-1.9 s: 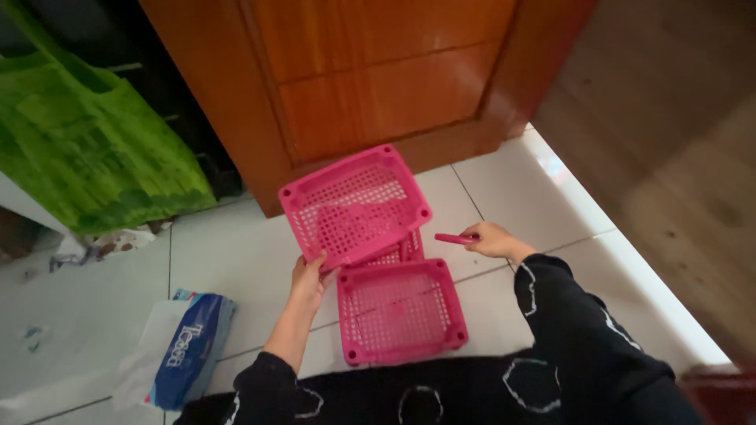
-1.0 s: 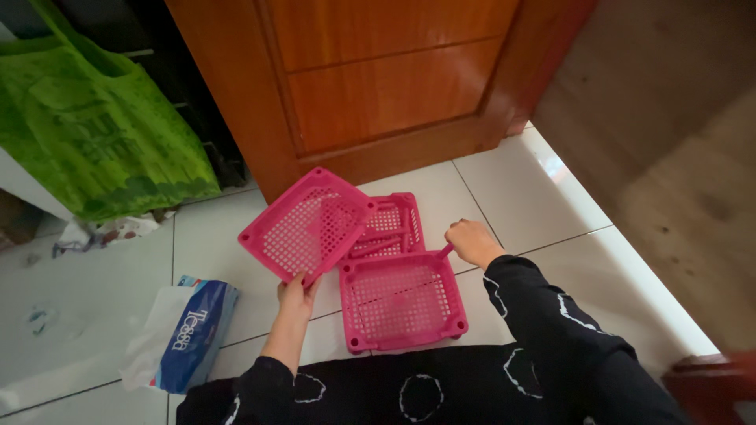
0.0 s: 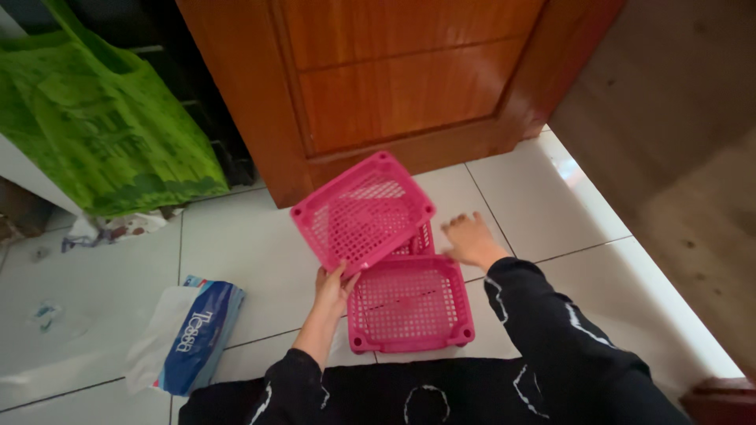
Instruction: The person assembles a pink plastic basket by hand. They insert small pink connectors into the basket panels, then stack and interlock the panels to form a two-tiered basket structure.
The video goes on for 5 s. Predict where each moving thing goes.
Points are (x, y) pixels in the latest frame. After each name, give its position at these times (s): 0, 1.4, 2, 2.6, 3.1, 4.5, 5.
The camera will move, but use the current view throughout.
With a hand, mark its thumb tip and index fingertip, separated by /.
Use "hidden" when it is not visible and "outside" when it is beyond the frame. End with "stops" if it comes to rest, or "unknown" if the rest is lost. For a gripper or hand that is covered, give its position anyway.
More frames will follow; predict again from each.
pink perforated basket tray: (363, 214) (465, 216) (466, 210) stops
pink basket tray with feet: (408, 305) (408, 305) (408, 305) (408, 305) (407, 285) stops
pink connector rod: hidden (398, 226) (408, 221) (468, 266) (470, 284) (466, 307) (463, 311)
left hand: (342, 263)/(337, 258) (379, 237)/(380, 228) (404, 226)/(391, 207) (397, 363)/(406, 330) (394, 332)/(398, 319) (364, 338)/(359, 287) (361, 342)/(348, 291)
right hand: (448, 244)/(447, 228) (492, 251)/(490, 250) (445, 225)/(438, 204) (466, 283)/(469, 267) (469, 290)/(468, 279) (478, 300)/(479, 297) (471, 300)/(476, 300)

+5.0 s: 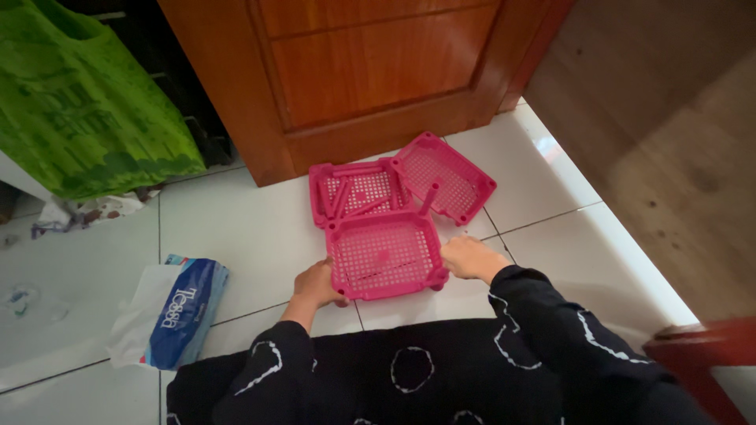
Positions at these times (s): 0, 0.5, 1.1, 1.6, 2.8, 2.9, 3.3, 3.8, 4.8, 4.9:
pink connector rod: (443, 273) (452, 269) (464, 264) stops
pink connector rod: (343, 198) (343, 198) (335, 188) (343, 219) (342, 291) (342, 291) (343, 289) (342, 294) (345, 285) (345, 285)
left hand: (345, 308)/(330, 260) (345, 306)/(331, 261) (346, 304)/(330, 263) (346, 309)/(333, 259) (343, 294)/(341, 286) stops
right hand: (450, 261)/(455, 262) (412, 237)/(417, 234) (324, 212)/(338, 209) (363, 221)/(357, 212) (360, 285)/(358, 278) (360, 285)/(358, 278) (360, 286)/(359, 278) (364, 290)/(358, 283) (364, 200)/(357, 198) (369, 204)/(361, 201)

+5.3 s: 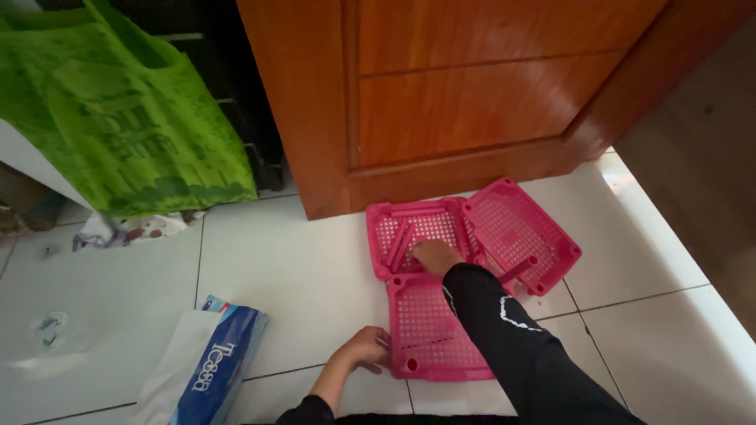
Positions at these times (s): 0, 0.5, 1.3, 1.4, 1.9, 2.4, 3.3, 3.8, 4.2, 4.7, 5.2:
pink perforated basket tray: (521, 235) (521, 235) (521, 235) (521, 235) (521, 235) (521, 235) (570, 197) (506, 271) (492, 296) (493, 295) (490, 302)
pink basket tray with feet: (442, 326) (450, 325) (443, 324) (443, 324) (431, 323) (457, 317) (464, 349) stops
pink connector rod: (416, 257) (411, 254) (397, 267) (396, 267) (399, 263) (402, 260) (402, 260) hidden hidden hidden hidden
left hand: (393, 363)/(392, 346) (398, 331)/(393, 322) (394, 328)/(392, 322) (394, 329)/(392, 322) (390, 327)/(395, 324) (393, 323)/(391, 317) (377, 270)/(375, 264) (408, 281)/(410, 274) (413, 328)/(410, 324) (414, 334)/(406, 329) (419, 352)/(409, 346)
right hand: (420, 258)/(416, 258) (412, 254)/(407, 235) (398, 267)/(402, 260) (397, 265)/(402, 262) (392, 259)/(398, 259) (572, 228)/(588, 224) (627, 245)/(620, 248) (597, 304)/(592, 302) (574, 326)/(577, 313) (572, 325)/(575, 310) (569, 324)/(569, 310)

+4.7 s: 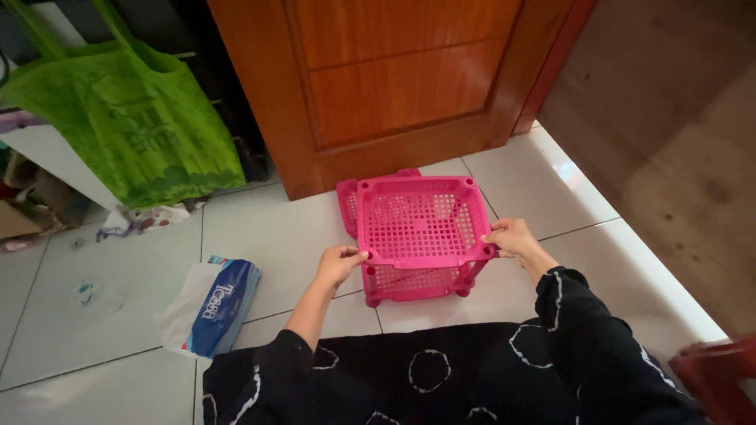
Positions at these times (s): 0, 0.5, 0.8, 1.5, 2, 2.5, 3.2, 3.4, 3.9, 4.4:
pink perforated basket tray: (423, 221) (420, 225) (420, 225) (421, 225) (420, 228) (420, 223) (408, 167) (400, 165) (389, 156) (398, 131)
pink basket tray with feet: (417, 280) (417, 280) (417, 280) (417, 280) (417, 280) (419, 280) (409, 240) (403, 239) (423, 237) (455, 203)
pink connector rod: (475, 270) (475, 270) (475, 270) (475, 270) (475, 270) (471, 256) (463, 232) (460, 230) (456, 251) (388, 220)
left hand: (366, 254)/(362, 255) (369, 264)/(364, 265) (367, 262)/(363, 263) (367, 262)/(364, 262) (363, 255)/(368, 262) (368, 253)/(386, 264) (331, 204)/(347, 226) (317, 198)/(333, 207) (272, 179)/(299, 173) (363, 119)/(367, 94)
right hand: (484, 237)/(488, 229) (482, 237)/(485, 230) (481, 237)/(484, 230) (482, 239)/(483, 231) (488, 237)/(469, 246) (479, 232)/(465, 245) (487, 191)/(469, 208) (478, 185)/(461, 208) (506, 147)/(489, 164) (491, 142)/(501, 156)

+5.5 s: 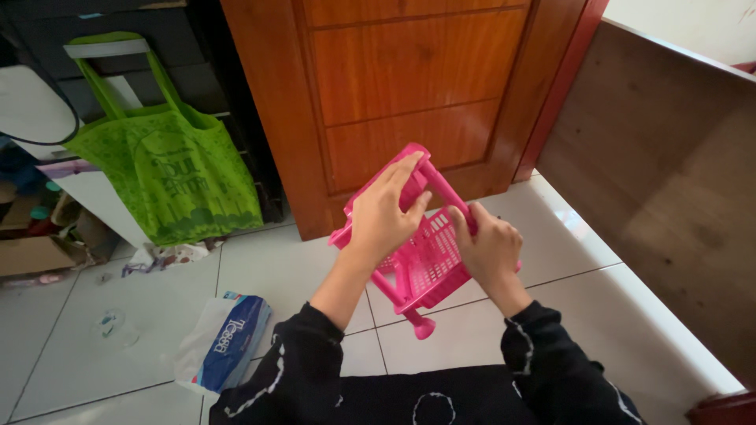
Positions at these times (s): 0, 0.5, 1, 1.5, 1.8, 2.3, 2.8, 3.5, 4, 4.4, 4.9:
pink perforated basket tray: (378, 195) (375, 175) (353, 144) (392, 158) (382, 154) (367, 175) (358, 169) (386, 156) (424, 153) (437, 149) (430, 137)
pink basket tray with feet: (428, 262) (401, 253) (405, 235) (404, 245) (395, 246) (386, 259) (379, 256) (411, 250) (416, 241) (391, 238) (391, 229)
pink connector rod: (445, 191) (425, 181) (403, 170) (420, 172) (420, 174) (416, 182) (416, 190) (373, 175) (337, 158) (348, 158) (344, 140)
pink connector rod: (385, 287) (347, 232) (314, 220) (335, 206) (328, 208) (317, 215) (307, 217) (308, 214) (362, 202) (403, 194) (401, 180)
pink connector rod: hidden hidden (375, 182) (391, 195) (401, 203) (379, 211) (358, 219) (405, 213) (451, 231) (488, 246) (474, 241)
pink connector rod: hidden (452, 183) (438, 134) (489, 167) (473, 157) hidden hidden (480, 193) (512, 168) (450, 182) (434, 169)
left hand: (425, 195)/(416, 155) (457, 251)/(441, 162) (434, 249)/(438, 192) (447, 261)/(437, 208) (448, 258)/(444, 219) (431, 252)/(434, 216) (431, 256)/(435, 219) (423, 270)/(399, 222) (340, 216)/(312, 175) (392, 260)/(329, 198) (405, 242)/(401, 199)
right hand: (450, 210)/(463, 215) (445, 197)/(457, 196) (461, 164)/(453, 155) (412, 104)/(411, 115) (414, 103)/(409, 124) (384, 171)/(408, 118) (381, 151)/(399, 127) (475, 83)/(447, 80) (520, 116)/(505, 132) (493, 97)/(495, 120) (482, 100)/(480, 120)

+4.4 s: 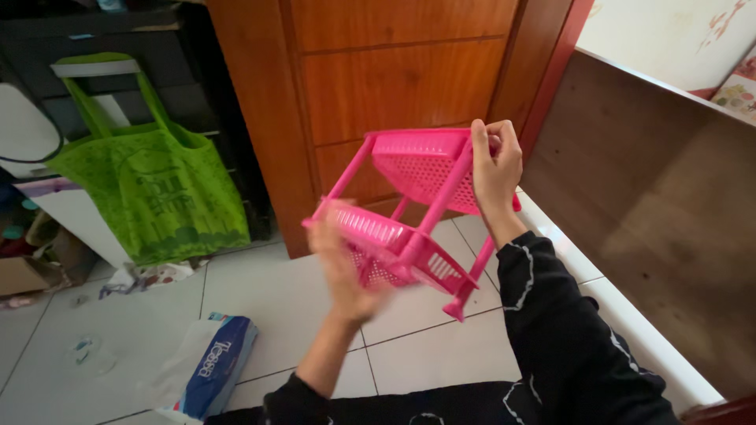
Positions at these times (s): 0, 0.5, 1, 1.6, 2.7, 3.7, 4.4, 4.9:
pink perforated basket tray: (431, 168) (424, 157) (416, 155) (418, 160) (401, 139) (381, 135) (397, 237) (435, 218)
pink basket tray with feet: (390, 250) (390, 242) (393, 248) (405, 253) (405, 239) (375, 224) (404, 302) (430, 285)
pink connector rod: (347, 176) (344, 158) (345, 166) (345, 193) hidden (295, 161) hidden hidden
pink connector rod: (400, 209) (398, 196) (405, 203) (415, 212) (421, 187) hidden hidden hidden
pink connector rod: (482, 257) (470, 252) (470, 255) (475, 216) (466, 206) (462, 196) hidden hidden
pink connector rod: (443, 198) (428, 186) (413, 188) (375, 189) (343, 183) (368, 192) hidden hidden
left hand: (391, 272)/(331, 212) (402, 255)/(398, 214) (393, 255)/(389, 217) (383, 242)/(364, 195) (363, 239)/(333, 199) (391, 257)/(358, 216) (415, 329)/(422, 304) (401, 260)/(384, 262)
right hand: (480, 121)/(482, 142) (471, 124)/(470, 142) (454, 127)/(453, 142) (496, 120)/(490, 103) (439, 153)/(465, 126) (442, 166)/(472, 116) (457, 205)/(454, 191) (464, 248)/(482, 250)

